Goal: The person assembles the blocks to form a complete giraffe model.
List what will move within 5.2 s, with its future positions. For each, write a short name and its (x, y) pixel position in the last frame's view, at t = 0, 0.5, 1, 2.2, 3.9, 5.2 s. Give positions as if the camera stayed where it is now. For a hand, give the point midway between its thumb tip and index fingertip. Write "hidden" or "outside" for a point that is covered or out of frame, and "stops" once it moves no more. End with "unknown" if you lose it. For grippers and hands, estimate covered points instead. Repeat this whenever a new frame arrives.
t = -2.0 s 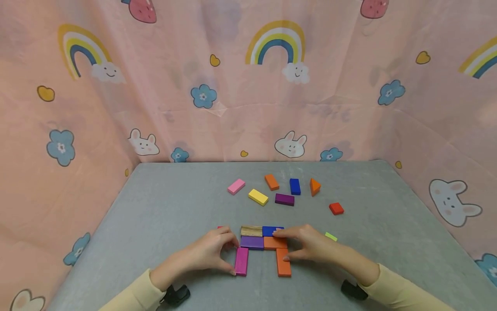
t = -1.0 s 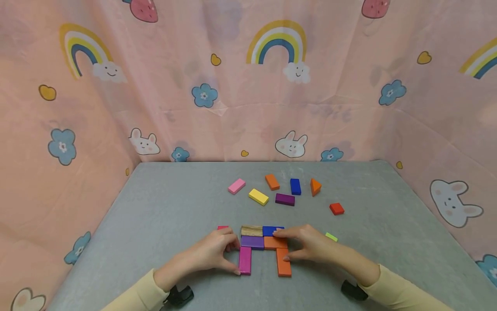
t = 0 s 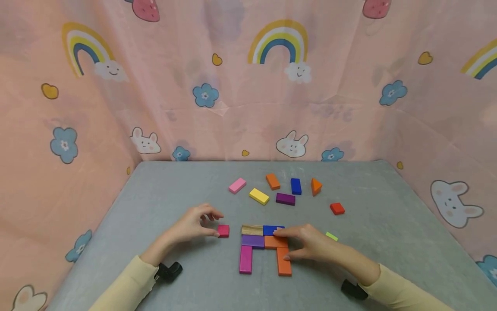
pink square block: (224, 231) (223, 231) (229, 240) (244, 278) (245, 281) (245, 283)
left hand: (229, 226) (229, 231) (235, 240) (249, 278) (244, 281) (254, 282)

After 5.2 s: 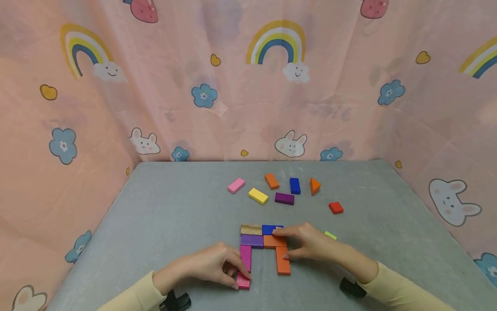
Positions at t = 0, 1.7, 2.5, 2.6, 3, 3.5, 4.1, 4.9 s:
left hand: (252, 281) (252, 279) (259, 242) stops

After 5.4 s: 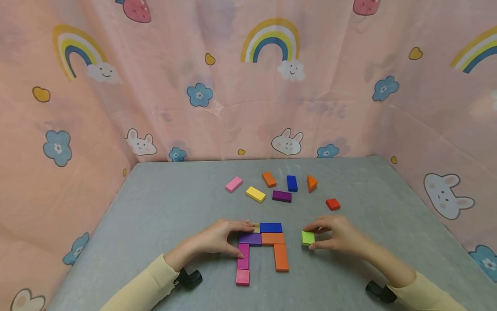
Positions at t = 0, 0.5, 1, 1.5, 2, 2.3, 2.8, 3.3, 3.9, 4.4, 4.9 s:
lime green square block: (308, 238) (292, 253) (284, 269) (283, 273) (284, 276) stops
right hand: (312, 238) (296, 252) (290, 268) (288, 272) (290, 276) (293, 277) (300, 274) stops

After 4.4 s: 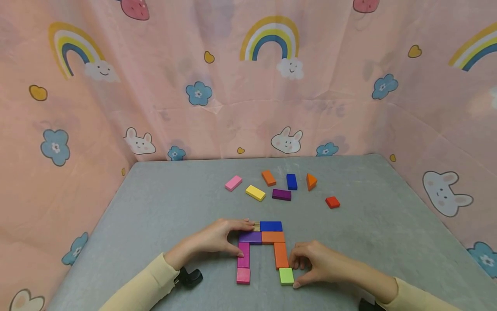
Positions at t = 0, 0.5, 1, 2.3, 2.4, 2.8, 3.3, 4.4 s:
right hand: (298, 274) (299, 275) (299, 275) (297, 276) (298, 276) (299, 269) (300, 211) (295, 200)

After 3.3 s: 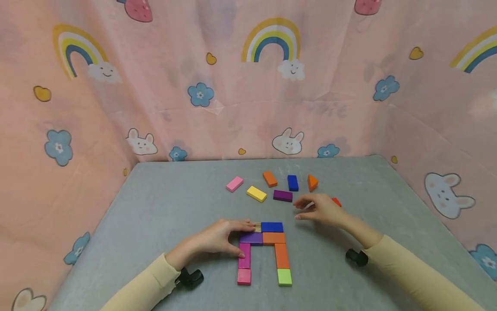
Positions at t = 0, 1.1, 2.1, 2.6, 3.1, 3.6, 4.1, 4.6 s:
dark purple rectangular block: (283, 196) (282, 198) (279, 199) (278, 199) (292, 212) (295, 226) (293, 230) (292, 230)
right hand: (301, 212) (297, 201) (286, 198) (284, 198) (297, 211) (300, 226) (297, 230) (298, 230)

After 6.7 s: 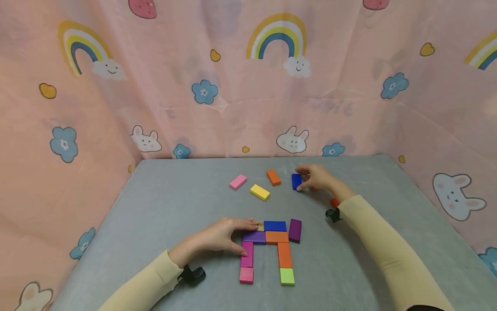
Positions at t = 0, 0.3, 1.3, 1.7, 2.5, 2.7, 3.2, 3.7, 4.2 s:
blue rectangular block: (297, 181) (297, 181) (300, 188) (300, 201) (299, 210) stops
right hand: (302, 178) (302, 179) (304, 186) (305, 197) (303, 208) stops

